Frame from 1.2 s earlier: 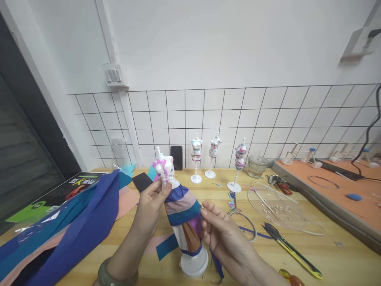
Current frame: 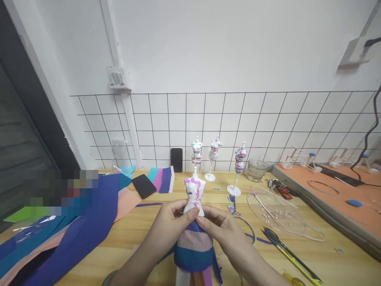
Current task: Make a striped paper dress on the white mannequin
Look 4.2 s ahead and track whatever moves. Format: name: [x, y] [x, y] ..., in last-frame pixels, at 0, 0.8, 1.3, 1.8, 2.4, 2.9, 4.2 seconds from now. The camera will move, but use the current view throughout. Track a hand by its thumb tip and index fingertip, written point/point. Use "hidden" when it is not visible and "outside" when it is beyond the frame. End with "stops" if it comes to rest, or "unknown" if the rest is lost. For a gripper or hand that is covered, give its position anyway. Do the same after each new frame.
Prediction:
white mannequin with striped paper dress: [193, 238] [201, 226] [201, 225] [199, 230] [166, 192] [165, 193] [165, 195]
short teal paper strip: [166, 251] [166, 251] [166, 251] [166, 251] [166, 251] [166, 251] [173, 243]
left hand: [200, 207]/[207, 207] [186, 193]/[190, 190] [199, 204]/[200, 199] [199, 215]/[199, 206] [165, 188]/[163, 183] [164, 189]/[161, 179] [172, 236]/[170, 218]
right hand: [196, 216]/[188, 209] [207, 202]/[197, 200] [207, 203]/[200, 194] [203, 209]/[194, 195] [202, 209]/[199, 192] [197, 213]/[193, 201] [196, 232]/[190, 228]

